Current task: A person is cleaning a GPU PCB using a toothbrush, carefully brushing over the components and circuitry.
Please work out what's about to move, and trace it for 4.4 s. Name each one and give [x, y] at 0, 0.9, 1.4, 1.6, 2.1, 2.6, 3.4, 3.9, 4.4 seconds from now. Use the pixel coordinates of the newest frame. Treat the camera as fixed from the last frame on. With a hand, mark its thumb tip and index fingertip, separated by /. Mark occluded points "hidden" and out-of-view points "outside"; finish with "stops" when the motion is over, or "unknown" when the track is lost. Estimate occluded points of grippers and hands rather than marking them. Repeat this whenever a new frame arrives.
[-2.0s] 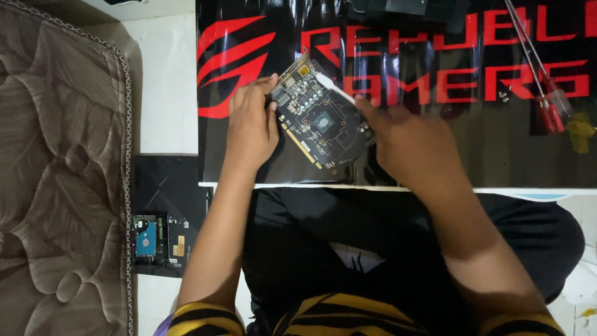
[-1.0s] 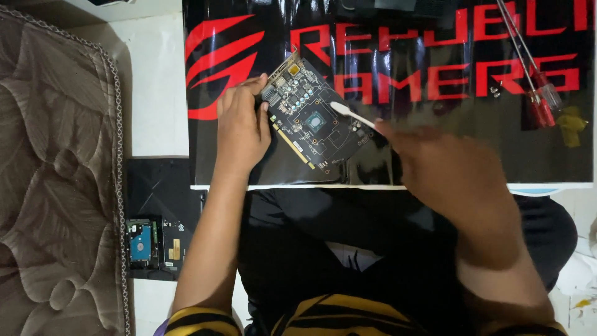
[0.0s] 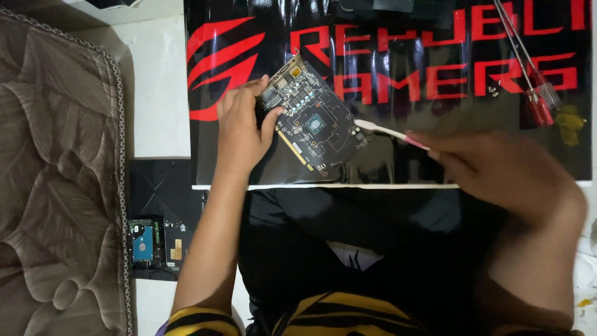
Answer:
black graphics card circuit board: [314, 119] [314, 111] [312, 112] [313, 113] [315, 110] [325, 121] [330, 114] stops
white and pink toothbrush: [407, 138] [416, 114] [399, 116] [412, 124] [420, 120] [411, 107] [416, 86] [401, 110] [396, 116]
left hand: [280, 110]/[264, 86] [274, 108]/[270, 80] [273, 109]/[272, 88] [272, 109]/[272, 89] [273, 110]/[269, 82] [306, 174]/[282, 111] [311, 163]/[272, 78] [314, 165]/[269, 76] [313, 158]/[263, 75]
right hand: [446, 164]/[423, 143] [449, 139]/[424, 114] [431, 136]/[405, 115] [451, 150]/[423, 128] [464, 150]/[428, 123] [438, 136]/[415, 106] [438, 118]/[420, 79] [418, 157]/[411, 111] [411, 164]/[407, 115]

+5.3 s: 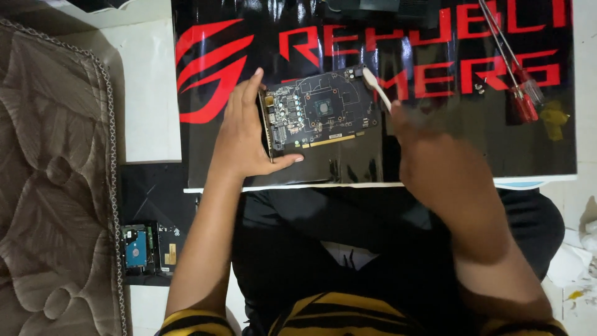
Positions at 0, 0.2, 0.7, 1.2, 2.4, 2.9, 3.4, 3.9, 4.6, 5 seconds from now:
black graphics card circuit board: [321, 108] [319, 108] [320, 109] [311, 97] [305, 89] [305, 89] [314, 90] [315, 87] stops
white and pink toothbrush: [390, 107] [385, 88] [390, 94] [404, 101] [368, 115] [343, 136] [371, 123] [357, 131] [330, 147] [318, 156]
left hand: [303, 156]/[257, 73] [302, 155]/[256, 74] [302, 155]/[256, 73] [306, 150]/[243, 71] [311, 151]/[236, 70] [312, 150]/[238, 71] [304, 165]/[256, 72] stops
right hand: [414, 152]/[401, 108] [403, 129]/[393, 86] [412, 130]/[397, 96] [429, 139]/[413, 97] [388, 158]/[380, 112] [372, 171]/[354, 130] [394, 162]/[383, 116] [383, 167]/[367, 124] [360, 179]/[339, 140] [347, 187]/[325, 149]

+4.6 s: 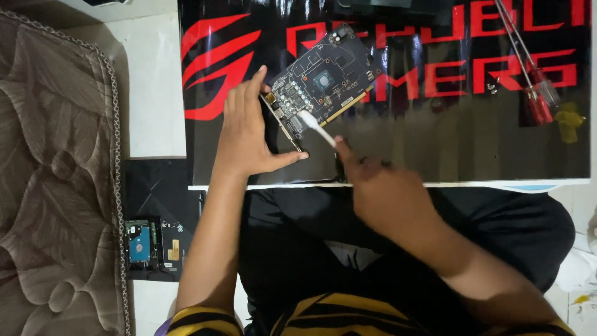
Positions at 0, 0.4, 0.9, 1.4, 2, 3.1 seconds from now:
black graphics card circuit board: [320, 83] [319, 82] [320, 83] [321, 83] [319, 81] [342, 82]
white and pink toothbrush: [335, 145] [322, 153] [321, 159] [325, 145] [374, 142] [481, 78]
left hand: [308, 153]/[262, 71] [306, 153]/[260, 70] [306, 153]/[262, 71] [305, 154]/[260, 72] [306, 154]/[258, 70] [325, 146]/[278, 88]
right hand: [365, 177]/[345, 137] [351, 185]/[330, 146] [353, 194]/[330, 152] [355, 179]/[333, 138] [406, 184]/[380, 137] [508, 114]/[494, 67]

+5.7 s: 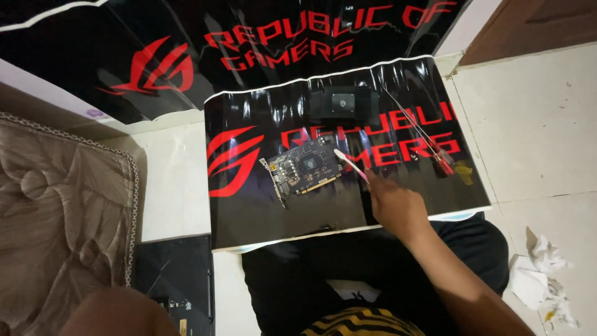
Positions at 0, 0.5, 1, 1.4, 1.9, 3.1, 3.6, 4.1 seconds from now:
white and pink toothbrush: [360, 173] [356, 157] [354, 158] [355, 154] [354, 147] [360, 164] [342, 161] [339, 160]
right hand: [373, 189]/[368, 173] [366, 173]/[360, 157] [366, 174]/[360, 161] [367, 171]/[358, 153] [367, 166]/[358, 147] [371, 183]/[362, 166] [361, 181]/[347, 161] [357, 183]/[344, 159]

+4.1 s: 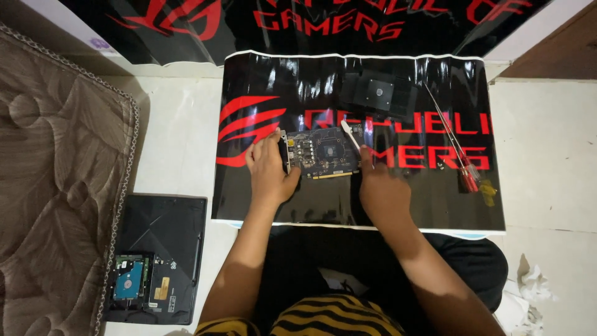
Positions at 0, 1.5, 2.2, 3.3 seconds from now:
white and pink toothbrush: [359, 149] [307, 164] [402, 143] [396, 156]
left hand: [294, 170]/[282, 135] [294, 170]/[279, 131] [288, 165]/[279, 126] [262, 150]/[270, 118]
right hand: [372, 177]/[364, 150] [319, 184]/[314, 164] [399, 165]/[400, 157] [366, 155]/[360, 150]

